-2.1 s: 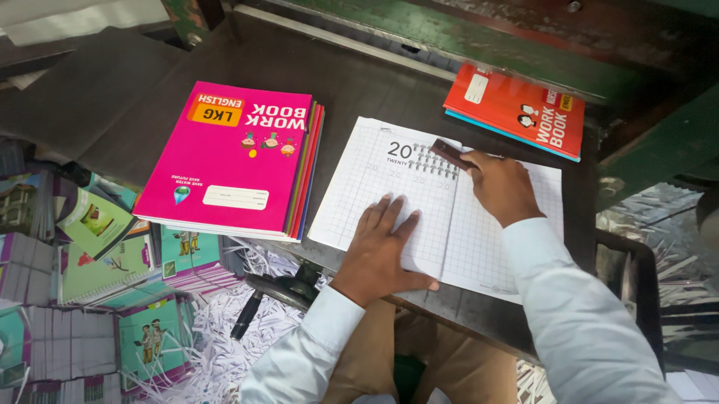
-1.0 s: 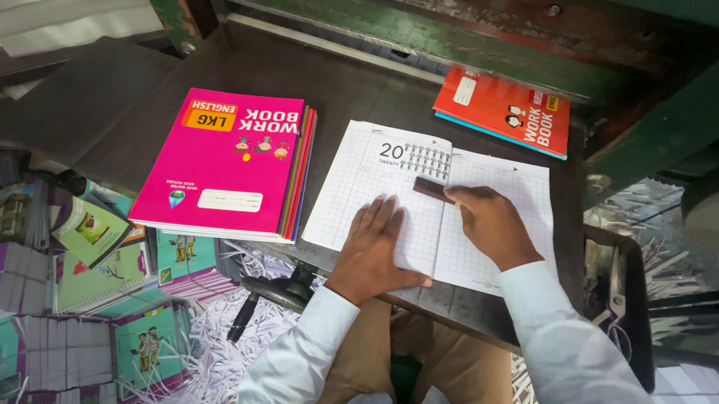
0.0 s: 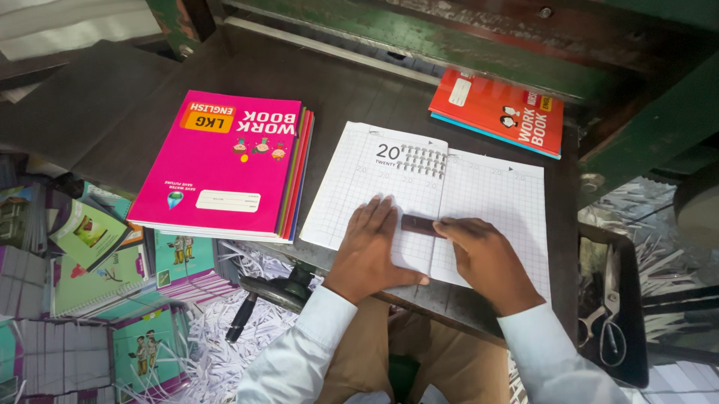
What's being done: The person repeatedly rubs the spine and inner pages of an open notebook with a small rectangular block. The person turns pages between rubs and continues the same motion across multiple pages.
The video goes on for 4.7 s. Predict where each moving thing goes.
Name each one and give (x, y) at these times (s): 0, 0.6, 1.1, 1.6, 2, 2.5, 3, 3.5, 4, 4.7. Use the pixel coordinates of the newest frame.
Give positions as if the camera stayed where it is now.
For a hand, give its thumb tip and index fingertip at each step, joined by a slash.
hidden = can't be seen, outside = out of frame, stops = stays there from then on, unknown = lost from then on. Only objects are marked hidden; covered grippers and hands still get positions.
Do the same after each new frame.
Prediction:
dark brown rectangular block: (433, 228) (427, 257) (426, 272) (427, 277) (464, 255) (564, 217) (570, 222) (571, 221) (578, 222) (581, 226)
left hand: (424, 283)/(391, 207) (422, 284)/(390, 209) (422, 283)/(391, 208) (425, 297)/(403, 214) (430, 287)/(406, 215) (431, 282)/(404, 213) (431, 282)/(403, 214) (434, 272)/(416, 221) (475, 293)/(466, 276) (494, 275)/(487, 263)
right hand: (452, 239)/(439, 226) (452, 265)/(435, 252) (452, 278)/(434, 265) (452, 283)/(434, 267) (482, 266)/(469, 246) (554, 233)/(565, 215) (559, 237)/(563, 232) (554, 235)/(562, 232) (555, 234)/(562, 229) (562, 231)/(567, 229)

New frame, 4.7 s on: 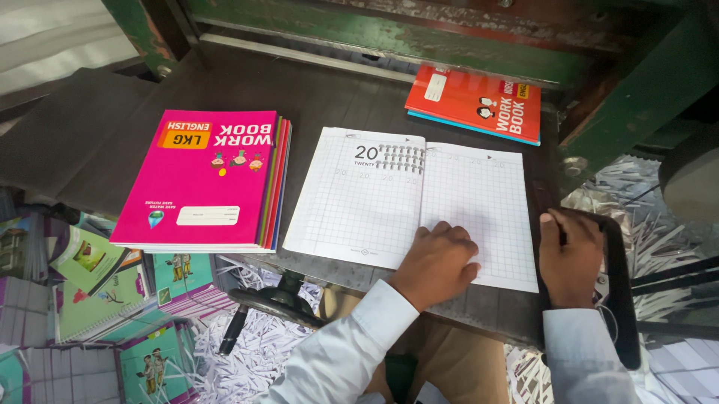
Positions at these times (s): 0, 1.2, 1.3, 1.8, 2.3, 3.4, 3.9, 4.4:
left hand: (477, 270)/(470, 258) (481, 257)/(478, 253) (480, 256)/(478, 251) (471, 243)/(469, 239) (451, 209)/(443, 196) (331, 207)/(331, 216) (328, 221)/(313, 237) (325, 228)/(313, 238)
right hand: (545, 218)/(550, 216) (566, 215)/(565, 209) (557, 217)/(562, 207) (513, 228)/(520, 217) (454, 245)/(464, 217) (442, 251)/(463, 217) stops

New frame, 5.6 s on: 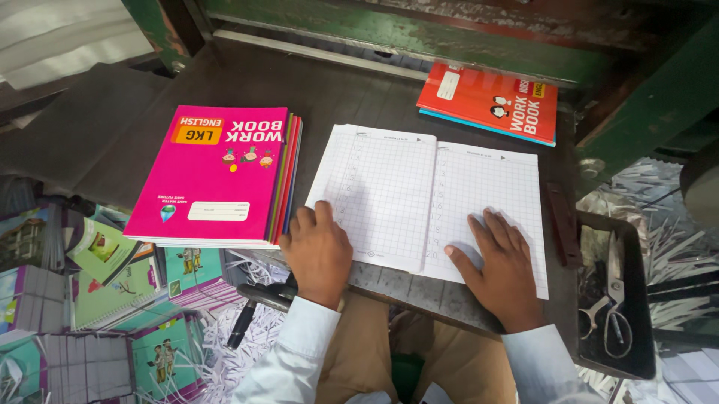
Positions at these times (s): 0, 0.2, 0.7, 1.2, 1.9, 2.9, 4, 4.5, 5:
dark brown rectangular block: (563, 223) (563, 223) (563, 223) (563, 223) (561, 214) (439, 212) (418, 202) (417, 186) (418, 174)
left hand: (332, 225)/(325, 214) (335, 228)/(349, 193) (396, 235)/(357, 210) (413, 251)/(358, 212) stops
right hand: (450, 252)/(473, 219) (450, 251)/(474, 220) (450, 252)/(474, 220) (459, 246)/(477, 218) (561, 223)/(571, 213) (468, 226)/(455, 207) (448, 215)/(430, 204) (449, 202)/(431, 191) (447, 187)/(432, 181)

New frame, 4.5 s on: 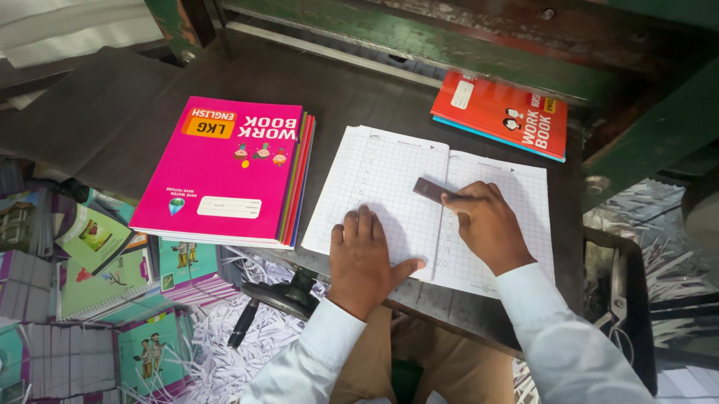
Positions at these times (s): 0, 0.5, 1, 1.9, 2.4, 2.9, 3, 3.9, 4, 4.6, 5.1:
dark brown rectangular block: (440, 195) (441, 184) (441, 170) (440, 151) (440, 143) (440, 143) (439, 142) (436, 165) (435, 167) (433, 178) (433, 195)
left hand: (422, 264)/(369, 214) (421, 264)/(369, 216) (422, 263)/(369, 215) (421, 262)/(369, 214) (420, 261)/(368, 213) (418, 284)/(367, 211) stops
right hand: (461, 212)/(443, 200) (459, 197)/(444, 190) (459, 183)/(446, 177) (459, 161)/(447, 154) (459, 153)/(448, 145) (459, 153)/(448, 149) (460, 156)/(447, 147) (459, 178)/(442, 163) (458, 179)/(442, 165) (453, 189)/(438, 176) (453, 207)/(440, 195)

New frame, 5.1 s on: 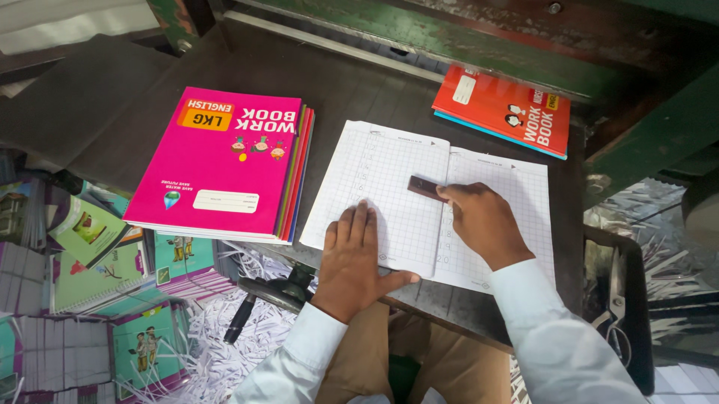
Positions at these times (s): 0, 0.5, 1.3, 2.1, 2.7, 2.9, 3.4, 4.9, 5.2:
dark brown rectangular block: (435, 192) (435, 208) (429, 236) (423, 267) (423, 272) (426, 270) (502, 230) (562, 219) (562, 222)
left hand: (415, 281)/(366, 208) (413, 282)/(367, 211) (415, 281)/(366, 211) (411, 282)/(367, 211) (409, 284)/(369, 211) (410, 283)/(370, 209) (446, 285)/(434, 243) (508, 264)/(503, 267) (512, 270)/(506, 269)
right hand: (454, 204)/(441, 192) (456, 217)/(442, 206) (452, 246)/(436, 236) (452, 282)/(431, 267) (447, 288)/(430, 269) (451, 285)/(434, 267) (512, 252)/(507, 236) (563, 225)/(566, 217) (561, 226)/(565, 217)

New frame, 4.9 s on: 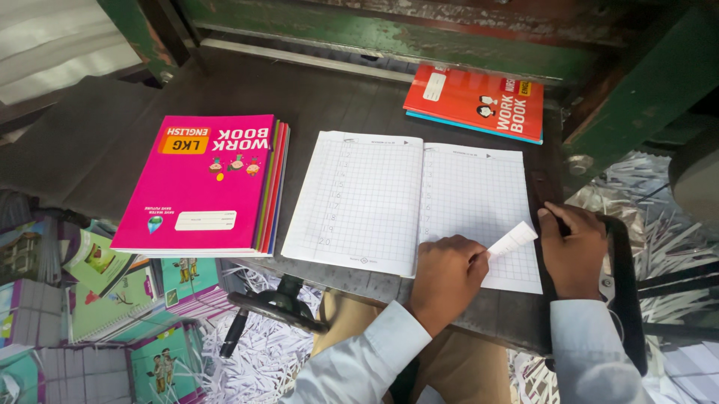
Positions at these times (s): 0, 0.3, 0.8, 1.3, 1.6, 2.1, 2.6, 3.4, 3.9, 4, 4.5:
left hand: (486, 256)/(483, 260) (491, 263)/(486, 262) (478, 249)/(466, 250) (440, 229)/(412, 191) (399, 231)/(353, 174) (372, 231)/(354, 204) (346, 242)/(343, 230) (334, 243)/(336, 233) (330, 233)/(328, 217) (334, 229)/(328, 223) (319, 225)/(328, 214)
right hand: (545, 213)/(548, 204) (545, 214)/(548, 204) (530, 217)/(548, 207) (521, 222)/(547, 207) stops

